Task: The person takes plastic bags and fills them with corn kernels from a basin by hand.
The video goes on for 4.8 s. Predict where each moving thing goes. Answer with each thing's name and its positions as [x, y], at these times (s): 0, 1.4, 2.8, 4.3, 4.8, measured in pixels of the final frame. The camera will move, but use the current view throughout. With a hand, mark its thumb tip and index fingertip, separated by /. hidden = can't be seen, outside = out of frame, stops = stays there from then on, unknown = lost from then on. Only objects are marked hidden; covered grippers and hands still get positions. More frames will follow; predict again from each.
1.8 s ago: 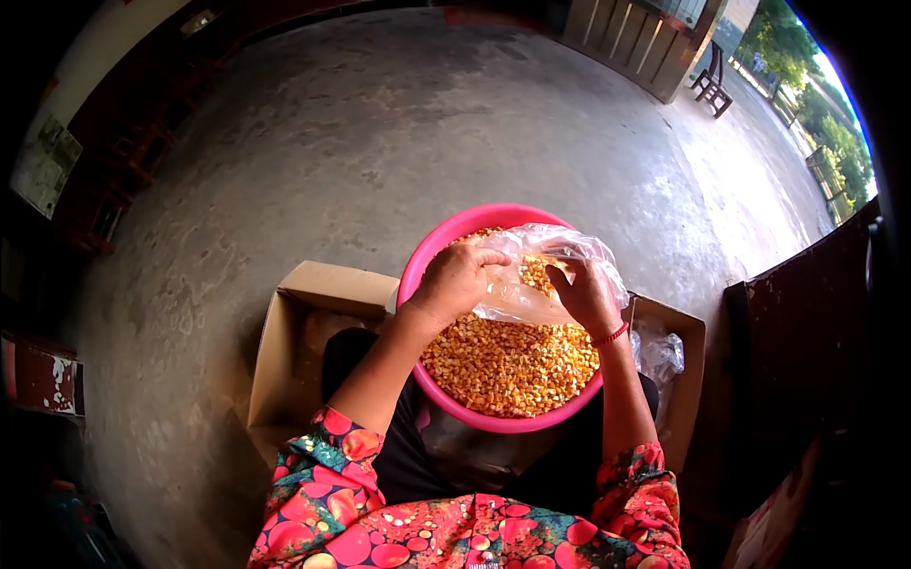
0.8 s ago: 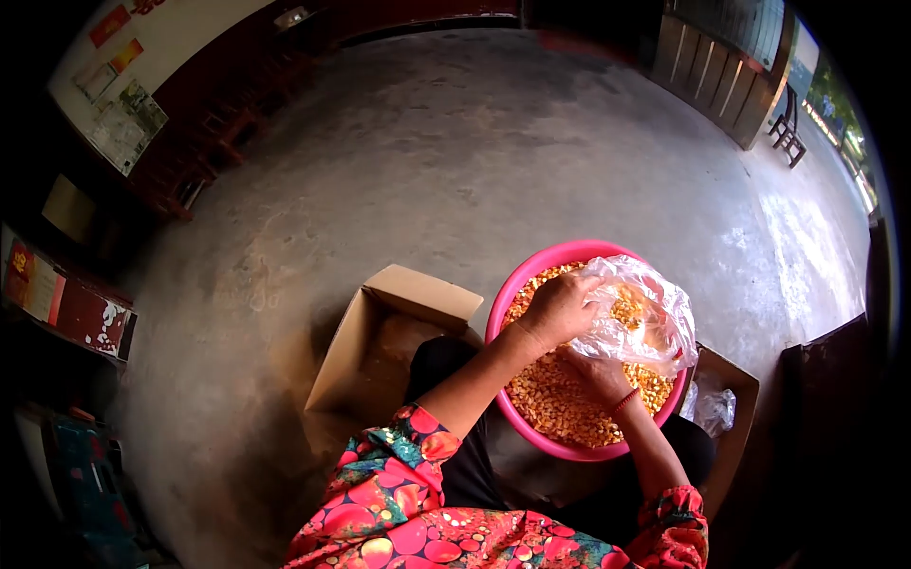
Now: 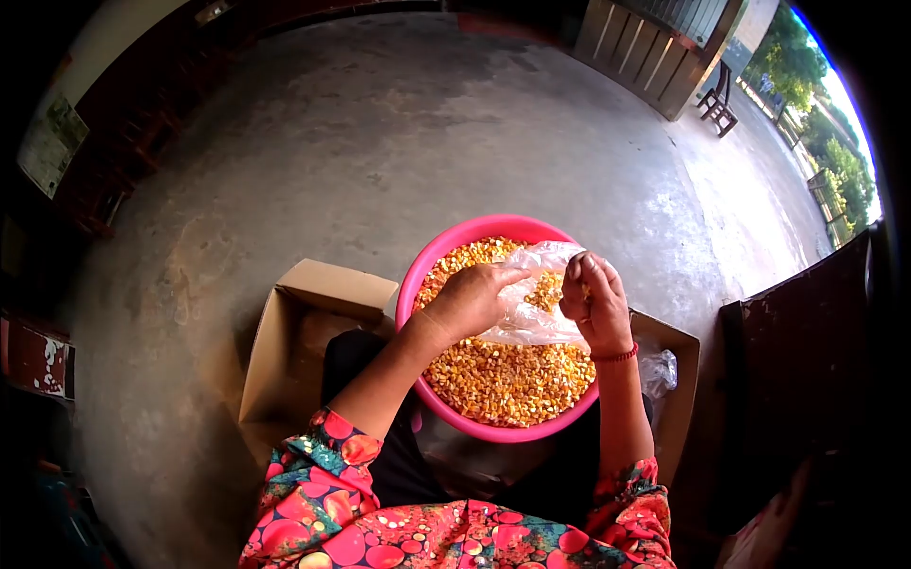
clear plastic bag with corn kernels: [538, 293] [557, 288] [541, 292] [557, 284] [564, 287]
left hand: [508, 292]/[527, 270] [503, 281]/[523, 262] [498, 288]/[515, 267] [503, 266]/[517, 240] [499, 271]/[512, 244]
right hand: [588, 257]/[575, 275] [462, 357]/[451, 335] [564, 250]/[555, 272] [473, 360]/[481, 355] [475, 353]/[483, 349]

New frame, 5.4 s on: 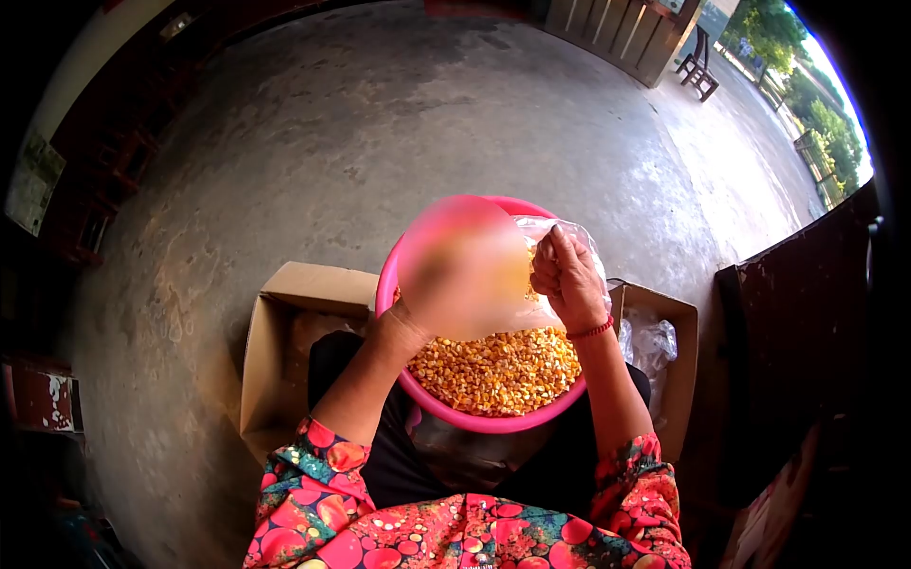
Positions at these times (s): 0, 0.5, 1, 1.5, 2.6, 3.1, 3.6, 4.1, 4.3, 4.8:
clear plastic bag with corn kernels: [534, 275] [535, 275] [529, 267] [529, 274] [525, 269] [513, 274] [512, 273] [513, 268] [523, 265] [524, 267]
left hand: [493, 274]/[520, 253] [488, 269]/[507, 242] [461, 257]/[487, 228] [469, 265]/[493, 238] [483, 255]/[480, 234] [485, 262]/[487, 254] [477, 273]/[491, 244] [470, 267]/[488, 235] [465, 265]/[484, 232] [465, 262]/[480, 229]
right hand: [559, 228]/[552, 261] [522, 246]/[510, 259] [432, 355]/[420, 335] [436, 355]/[434, 345] [452, 351]/[461, 341] [519, 245]/[516, 270] [506, 245]/[502, 260] [510, 269]/[509, 265] [463, 353]/[467, 347] [461, 371]/[464, 356]

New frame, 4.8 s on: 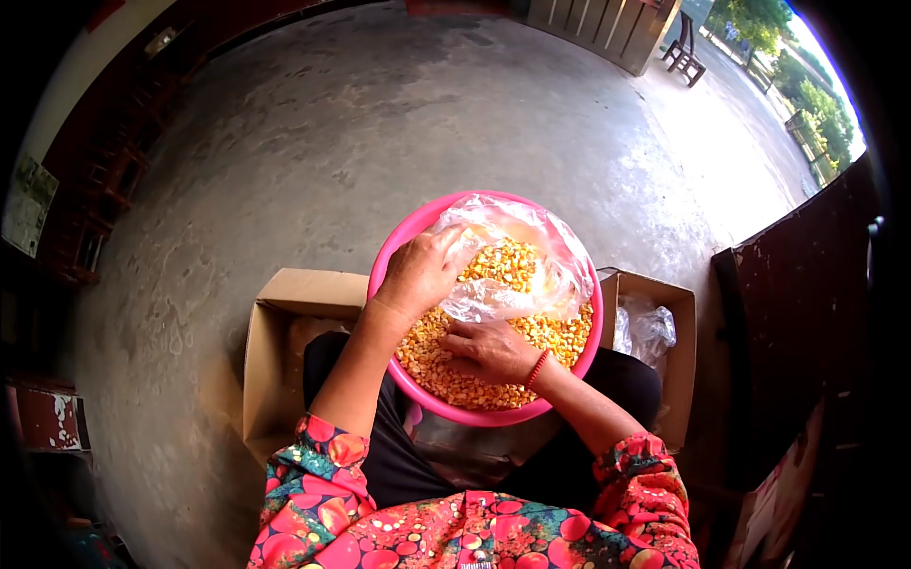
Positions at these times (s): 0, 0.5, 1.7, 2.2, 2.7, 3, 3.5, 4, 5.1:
clear plastic bag with corn kernels: [511, 259] [514, 263] [510, 271] [526, 267] [539, 259] [520, 257] stops
left hand: [452, 257]/[466, 224] [454, 264]/[475, 230] [469, 281]/[484, 249] [476, 264]/[492, 229] [466, 264]/[499, 240] [451, 265]/[481, 255] [462, 264]/[469, 238] [471, 271]/[477, 242] [471, 232]/[435, 176]
right hand: [455, 365]/[457, 350] [458, 338]/[464, 329] [524, 217]/[516, 238] [510, 233]/[503, 244] [498, 256]/[495, 245] [508, 248]/[515, 221] [439, 361]/[435, 351] [447, 353]/[453, 345] [446, 331]/[451, 324]

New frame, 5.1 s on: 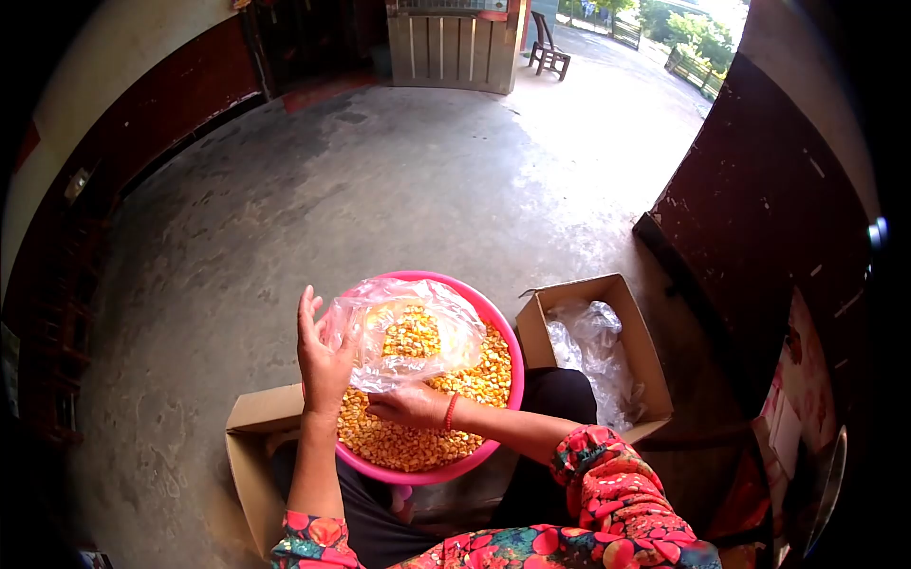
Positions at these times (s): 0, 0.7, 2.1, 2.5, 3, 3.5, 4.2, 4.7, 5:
clear plastic bag with corn kernels: [407, 331] [414, 332] [410, 332] [411, 343] [414, 337] [408, 329] [369, 334] stops
left hand: [354, 327]/[309, 291] [367, 345]/[364, 332] [366, 340]/[365, 328] [391, 348]/[388, 329] [379, 338]/[383, 322] [356, 325]/[364, 319] [299, 318]/[305, 311] stops
right hand: [373, 413]/[376, 405] [374, 405]/[368, 392] [361, 429]/[391, 429] [403, 292]/[417, 323] [390, 322]/[389, 322] [491, 245]/[473, 251] [416, 328]/[401, 298] [435, 338]/[424, 312] [431, 343]/[427, 325]

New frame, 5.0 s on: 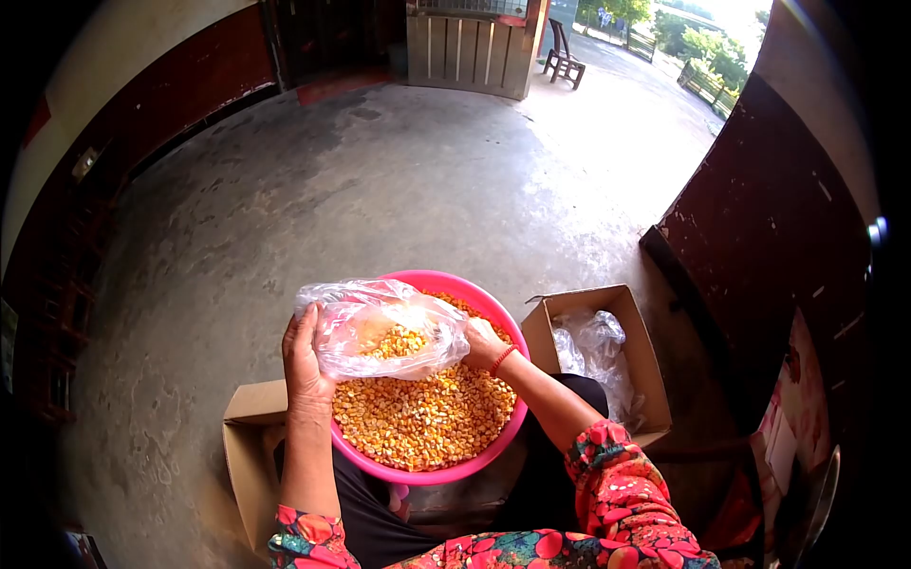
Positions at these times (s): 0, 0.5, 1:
left hand: [311, 308]/[315, 302] [322, 307]/[325, 301] [352, 310]/[356, 308]
right hand: [441, 343]/[438, 326] [440, 333]/[442, 322] [454, 269]/[450, 295]

